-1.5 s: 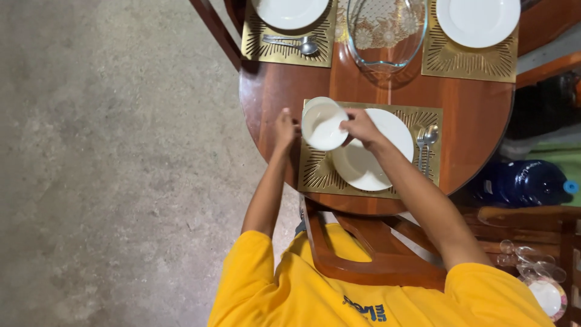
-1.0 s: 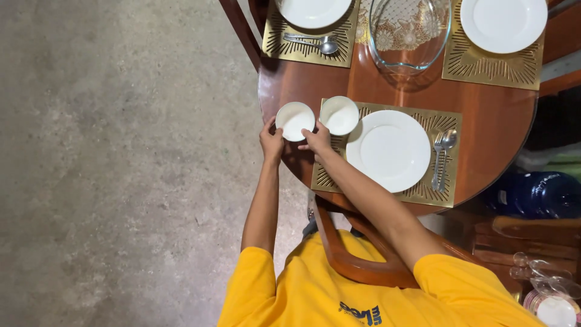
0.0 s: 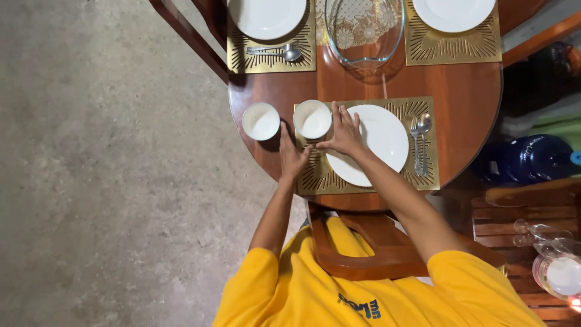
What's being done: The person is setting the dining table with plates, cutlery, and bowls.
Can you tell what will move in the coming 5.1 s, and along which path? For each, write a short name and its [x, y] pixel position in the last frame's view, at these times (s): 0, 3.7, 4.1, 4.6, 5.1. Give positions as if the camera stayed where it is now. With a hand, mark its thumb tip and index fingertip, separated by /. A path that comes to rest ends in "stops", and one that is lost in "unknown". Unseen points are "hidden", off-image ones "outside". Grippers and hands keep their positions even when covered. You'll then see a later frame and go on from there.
left hand: [308, 142]/[280, 122] [197, 179]/[189, 152] [170, 173]/[163, 148] [231, 143]/[217, 107] [251, 130]/[254, 82]
right hand: [315, 149]/[335, 100] outside outside [258, 123]/[263, 127] [254, 121]/[283, 107]

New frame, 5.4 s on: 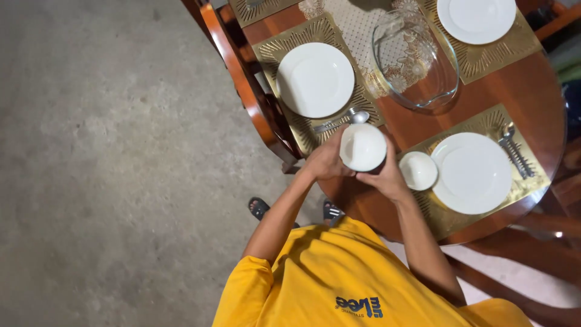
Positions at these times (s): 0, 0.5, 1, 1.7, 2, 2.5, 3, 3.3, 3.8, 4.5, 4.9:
small white bowl: [362, 147] [323, 92] [311, 5] [321, 14] [325, 19] [326, 12] [328, 14] [329, 12] [327, 6] stops
left hand: [353, 176]/[347, 123] [298, 125]/[313, 52] [289, 2]/outside [305, 9]/[318, 1] [311, 16]/[323, 10] [310, 25]/[329, 2] [309, 31]/[331, 8] [307, 29]/[326, 1] [279, 69]/[305, 62] [274, 59]/[289, 59] [291, 70]/[297, 65]
right hand: [356, 177]/[379, 135] [302, 125]/[349, 86] [296, 49]/[344, 8] [297, 81]/[314, 75] [303, 48]/[333, 35] [311, 36]/[350, 23] [312, 34]/[349, 26] [323, 35]/[357, 21] [296, 89]/[321, 77] [289, 82]/[312, 71] [284, 93]/[307, 72]

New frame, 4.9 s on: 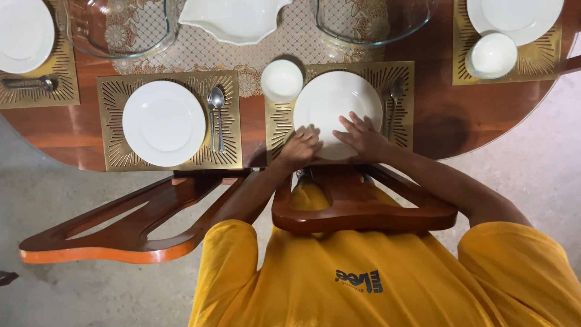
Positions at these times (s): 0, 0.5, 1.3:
left hand: [322, 147]/[322, 139] [316, 157]/[321, 139] [312, 153]/[322, 136]

